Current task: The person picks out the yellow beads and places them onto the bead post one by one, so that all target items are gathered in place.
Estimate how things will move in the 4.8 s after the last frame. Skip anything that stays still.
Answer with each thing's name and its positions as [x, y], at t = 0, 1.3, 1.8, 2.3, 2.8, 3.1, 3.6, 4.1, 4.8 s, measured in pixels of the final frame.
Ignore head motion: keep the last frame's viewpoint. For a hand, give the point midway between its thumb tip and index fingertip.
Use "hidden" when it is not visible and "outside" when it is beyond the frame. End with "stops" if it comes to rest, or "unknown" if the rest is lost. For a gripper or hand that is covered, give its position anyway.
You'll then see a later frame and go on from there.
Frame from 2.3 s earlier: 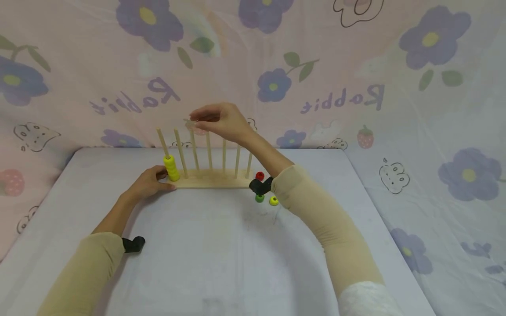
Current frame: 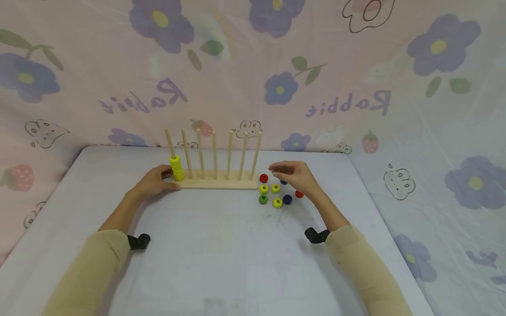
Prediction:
yellow bead: [276, 188] [276, 188] [275, 188] [273, 185] [273, 173] [274, 164] [273, 152] [268, 134] [253, 120]
right hand: [274, 172] [278, 187] [276, 188] [274, 184] [274, 174] [275, 165] [275, 152] [270, 134] [255, 119]

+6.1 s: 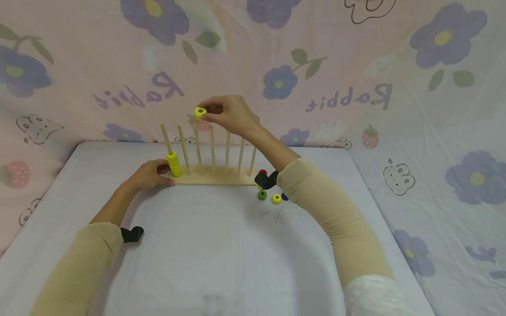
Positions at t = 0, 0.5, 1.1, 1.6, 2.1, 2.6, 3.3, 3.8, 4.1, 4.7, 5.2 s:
yellow bead: [200, 112] [182, 115] [163, 118] [159, 123] [161, 125] [170, 151] stops
right hand: [200, 111] [181, 114] [162, 117] [159, 121] [161, 123] [166, 116] [198, 122] [219, 128] [235, 137] [261, 156] [272, 171]

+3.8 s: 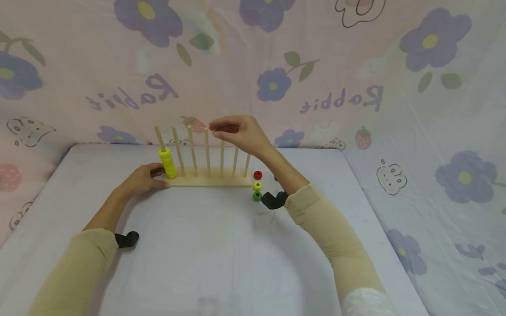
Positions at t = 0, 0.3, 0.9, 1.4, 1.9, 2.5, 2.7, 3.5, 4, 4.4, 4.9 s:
yellow bead: [270, 200] [270, 200] [270, 200] [270, 200] [270, 200] [270, 200] [270, 200] [268, 201] [266, 199] [266, 192] [261, 182]
right hand: [213, 129] [229, 138] [255, 157] [266, 171] [276, 191] [280, 200] [280, 201] [272, 201] [270, 199] [270, 192] [264, 181]

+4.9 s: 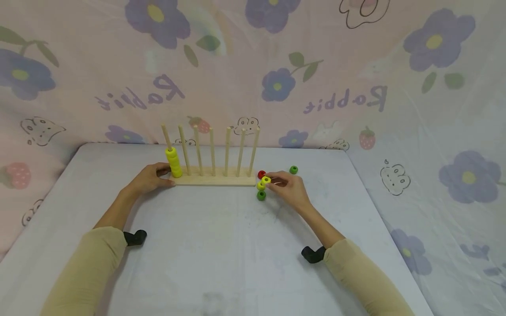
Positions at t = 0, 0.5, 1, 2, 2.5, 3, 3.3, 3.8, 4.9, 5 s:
yellow bead: [266, 181] [261, 168] [254, 147] [221, 125] [202, 118] [183, 115] [173, 116] [166, 118] [162, 125] [163, 125]
right hand: [268, 180] [263, 167] [256, 147] [222, 124] [203, 117] [182, 114] [172, 115] [166, 116] [162, 123] [163, 124]

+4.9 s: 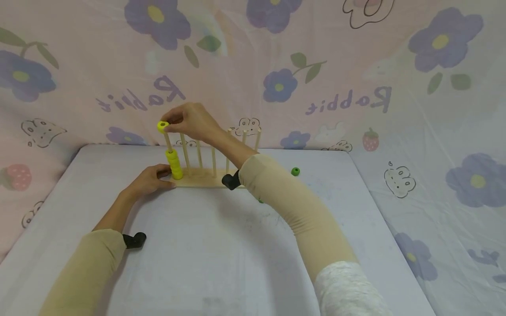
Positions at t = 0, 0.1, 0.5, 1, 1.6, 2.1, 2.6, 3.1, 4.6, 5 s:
yellow bead: [163, 126] [163, 126] [170, 149] stops
right hand: [162, 125] [163, 125] [165, 124] [167, 117] [193, 122] [216, 125] [233, 132] [253, 145] [268, 182] [266, 186]

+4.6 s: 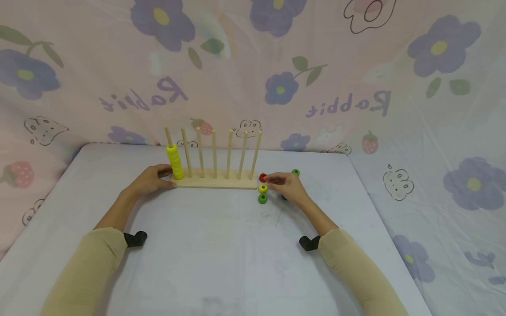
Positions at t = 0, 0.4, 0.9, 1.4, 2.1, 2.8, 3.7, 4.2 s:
yellow bead: [263, 188] [263, 188] [263, 188] [263, 188] [262, 177] [259, 165] [241, 145] [230, 132]
right hand: [268, 183] [267, 187] [265, 189] [265, 188] [264, 179] [261, 166] [242, 145] [229, 132]

